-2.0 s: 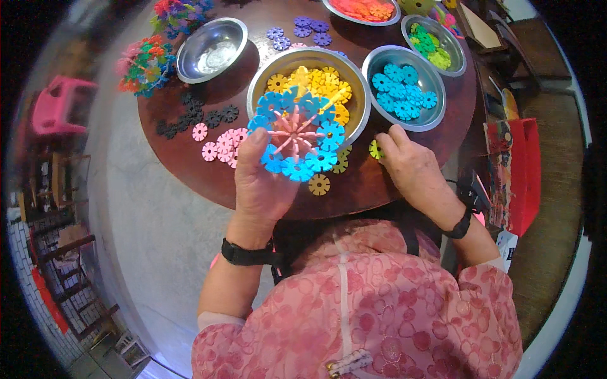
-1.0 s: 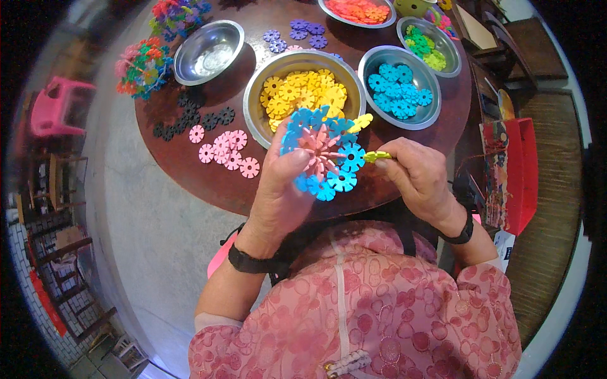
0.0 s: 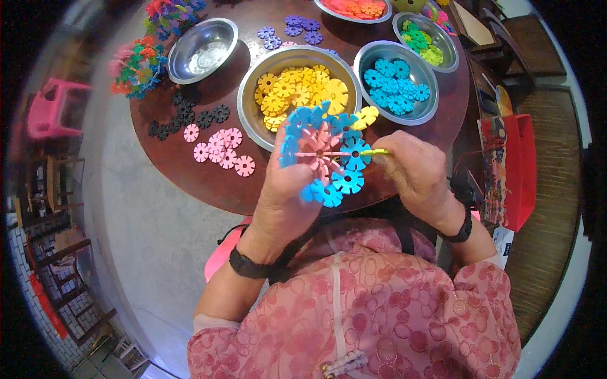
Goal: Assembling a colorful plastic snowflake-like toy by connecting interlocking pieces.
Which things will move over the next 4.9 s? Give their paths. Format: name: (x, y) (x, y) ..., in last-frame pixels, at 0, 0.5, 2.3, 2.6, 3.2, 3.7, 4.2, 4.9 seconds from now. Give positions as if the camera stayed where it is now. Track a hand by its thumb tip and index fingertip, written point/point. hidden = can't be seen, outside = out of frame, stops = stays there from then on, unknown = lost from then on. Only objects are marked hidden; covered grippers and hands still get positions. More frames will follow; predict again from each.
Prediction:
blue and pink snowflake toy assembly: (322, 153) (263, 115) (314, 151) (318, 156) (323, 160) (297, 137) (260, 118) (296, 137)
lime green snowflake piece: (375, 152) (306, 78) (354, 117) (359, 123) (369, 134) (321, 99) (268, 68) (309, 89)
lime green snowflake piece: (332, 160) (332, 160) (376, 148) (372, 154) (365, 162) (336, 120) (304, 79) (340, 104)
lime green snowflake piece: (338, 145) (338, 145) hidden hidden hidden hidden (342, 161) (369, 147)
left hand: (309, 153)/(311, 110) (213, 123)/(262, 90) (285, 132)/(316, 121) (304, 138)/(317, 119) (319, 160)/(314, 118) (244, 124)/(280, 97) (209, 118)/(253, 94) (266, 123)/(291, 113)
right hand: (376, 157)/(378, 149) (355, 181)/(347, 168) (382, 153)/(383, 143) (377, 159)/(381, 151) (375, 166)/(380, 161) (383, 151)/(387, 144) (357, 173)/(346, 155) (376, 150)/(377, 140)

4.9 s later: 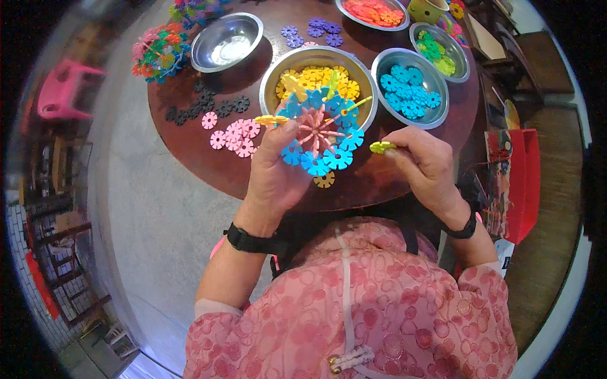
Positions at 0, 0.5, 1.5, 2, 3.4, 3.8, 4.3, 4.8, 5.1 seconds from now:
blue and pink snowflake toy assembly: (316, 131) (328, 139) (333, 144) (335, 141) (322, 133) (325, 134) (331, 139) (335, 144) (338, 136)
lime green snowflake piece: (332, 87) (346, 94) (354, 94) (356, 88) (305, 84) (312, 87) (326, 92) (329, 96) (334, 82)
lime green snowflake piece: (358, 104) (370, 113) (379, 119) (381, 110) (335, 96) (343, 87) (355, 94) (361, 99) (362, 88)
lime green snowflake piece: (382, 147) (385, 149) (387, 152) (387, 142) (365, 106) (365, 111) (374, 121) (383, 129) (381, 117)
yellow snowflake piece: (324, 178) hidden hidden hidden (387, 140) (386, 147) (384, 151) (384, 153) (389, 143)
left hand: (289, 115)/(312, 108) (302, 121)/(323, 117) (318, 127)/(337, 120) (295, 128)/(328, 104) (308, 136)/(320, 125) (323, 140)/(312, 105) (334, 149)/(314, 100) (337, 160)/(320, 110) (293, 113)/(322, 89)
right hand: (388, 150)/(390, 140) (390, 153)/(394, 148) (390, 158)/(394, 151) (391, 148)/(394, 139) (393, 143)/(394, 137) (391, 150)/(391, 143) (390, 157)/(392, 150) (388, 159)/(395, 154) (394, 149)/(397, 141)

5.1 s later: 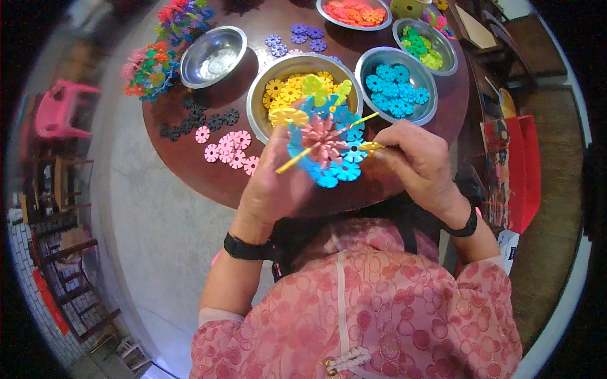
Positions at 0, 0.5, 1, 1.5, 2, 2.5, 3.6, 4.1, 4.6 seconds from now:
blue and pink snowflake toy assembly: (322, 142) (266, 124) (225, 118) (224, 119) (225, 118) (227, 118) (228, 118) (236, 117) (236, 119)
lime green snowflake piece: (314, 89) (219, 100) (184, 116) (184, 118) (186, 117) (188, 116) (190, 114) (196, 113) (196, 114)
lime green snowflake piece: (342, 92) (244, 74) (196, 93) (194, 94) (195, 93) (198, 93) (201, 91) (207, 91) (208, 91)
lime green snowflake piece: (364, 119) (285, 71) (221, 74) (221, 78) (221, 77) (224, 78) (226, 77) (234, 76) (234, 77)
yellow snowflake piece: (371, 146) (308, 106) (249, 76) (248, 79) (248, 79) (250, 81) (252, 79) (260, 78) (262, 81)
left hand: (274, 125)/(305, 97) (196, 114)/(259, 87) (174, 125)/(217, 88) (175, 130)/(212, 95) (177, 127)/(214, 93) (184, 123)/(216, 99) (182, 127)/(219, 93) (188, 122)/(224, 93) (187, 123)/(228, 90)
right hand: (380, 150)/(382, 141) (379, 109)/(375, 94) (338, 116)/(334, 110) (308, 109)/(291, 96) (355, 89)/(355, 85) (326, 108)/(315, 101) (332, 187)/(326, 182) (320, 128)/(312, 124) (341, 113)/(331, 110)

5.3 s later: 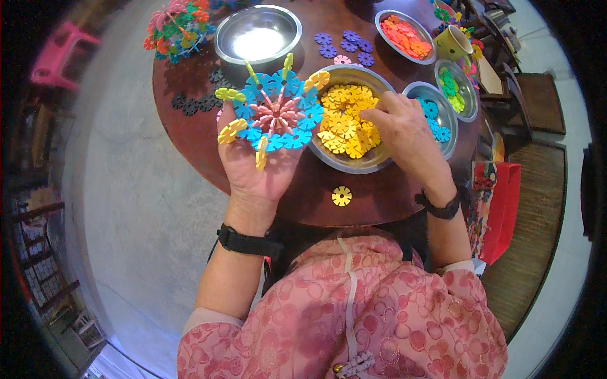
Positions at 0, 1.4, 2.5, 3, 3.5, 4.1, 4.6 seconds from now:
right hand: (378, 124)/(371, 119) (373, 113)/(375, 115) (362, 128)/(359, 120) (337, 121)/(332, 114) (384, 104)/(386, 95) (345, 133)/(332, 127) (393, 104)/(385, 90)

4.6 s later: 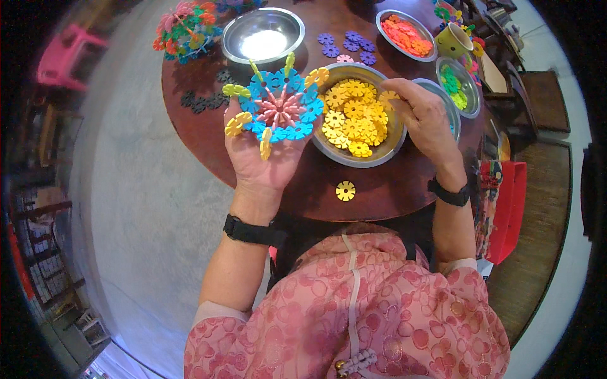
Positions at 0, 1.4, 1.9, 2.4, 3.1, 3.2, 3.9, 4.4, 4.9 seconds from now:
blue and pink snowflake toy assembly: (280, 108) (276, 107) (270, 101) (257, 94) (269, 103) (268, 103) (272, 103) (282, 106) (288, 119)
lime green snowflake piece: (236, 91) (232, 95) (227, 90) (214, 89) (226, 98) (224, 97) (228, 94) (249, 94) (256, 97)
lime green snowflake piece: (256, 71) (249, 73) (242, 69) (223, 69) (235, 76) (233, 75) (241, 71) (260, 70) (275, 76)
lime green snowflake piece: (289, 64) (281, 64) (274, 60) (251, 55) (264, 65) (264, 63) (272, 62) (290, 62) (308, 77)
yellow snowflake piece: (317, 78) (309, 75) (303, 66) (280, 58) (294, 66) (293, 64) (301, 66) (316, 76) (331, 97)
yellow snowflake piece: (389, 97) (371, 126) (427, 105) hidden hidden hidden (387, 104) (336, 152) (348, 134)
steel bowl of yellow pieces: (357, 115) (357, 115) (357, 115) (349, 84) (345, 4) (342, 1) outside stops
left hand: (223, 98)/(276, 76) (226, 95)/(271, 74) (220, 88)/(268, 65) (205, 93)/(242, 66) (217, 99)/(258, 70) (215, 100)/(257, 71) (220, 95)/(269, 69) (252, 93)/(288, 85) (259, 99)/(295, 103)
right hand: (395, 100)/(386, 85) (375, 129)/(376, 122) (434, 82)/(422, 87) (374, 124)/(374, 118) (371, 22)/(370, 21) (366, 17)/(365, 16) (386, 113)/(376, 96) (342, 157)/(346, 146) (353, 137)/(360, 135)

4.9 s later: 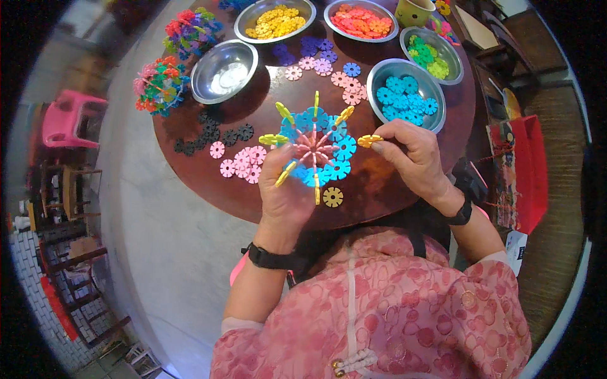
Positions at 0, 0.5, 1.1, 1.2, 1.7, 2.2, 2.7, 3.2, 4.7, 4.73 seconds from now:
blue and pink snowflake toy assembly: (314, 149) (319, 147) (322, 148) (324, 149) (323, 150) (330, 150) (323, 148) (330, 134) (316, 138) (316, 139)
lime green snowflake piece: (273, 139) (277, 134) (280, 135) (283, 137) (283, 138) (290, 140) (280, 136) (291, 131) (282, 163) (283, 163)
lime green snowflake piece: (285, 113) (290, 109) (292, 109) (296, 109) (299, 108) (307, 108) (297, 107) (301, 95) (267, 127) (267, 127)
lime green snowflake piece: (316, 103) (322, 102) (325, 102) (330, 101) (333, 103) (343, 102) (333, 100) (336, 83) (288, 94) (288, 94)
yellow snowflake piece: (344, 115) (349, 115) (353, 115) (357, 116) (360, 121) (367, 123) (361, 120) (364, 101) (324, 87) (324, 88)
yellow snowflake piece: (333, 197) (333, 197) (333, 197) (333, 197) (333, 197) (333, 197) (333, 197) (333, 197) (376, 143) (376, 143)
yellow snowflake piece: (370, 140) (372, 145) (375, 145) (378, 144) (376, 146) (376, 142) (374, 152) (371, 129) (354, 105) (354, 105)
left hand: (282, 140)/(310, 132) (288, 133)/(309, 135) (294, 141)/(320, 126) (300, 145)/(324, 128) (304, 151)/(321, 126) (320, 153)/(324, 134) (298, 148)/(319, 120) (272, 136)/(314, 106) (279, 127)/(302, 119) (279, 128)/(302, 118)
right hand: (376, 141)/(379, 137) (377, 146)/(379, 143) (377, 146)/(380, 145) (379, 146)/(384, 145) (378, 149)/(388, 151) (380, 146)/(389, 146) (375, 158)/(385, 156) (376, 132)/(382, 125) (377, 143)/(383, 137) (377, 143)/(383, 137)

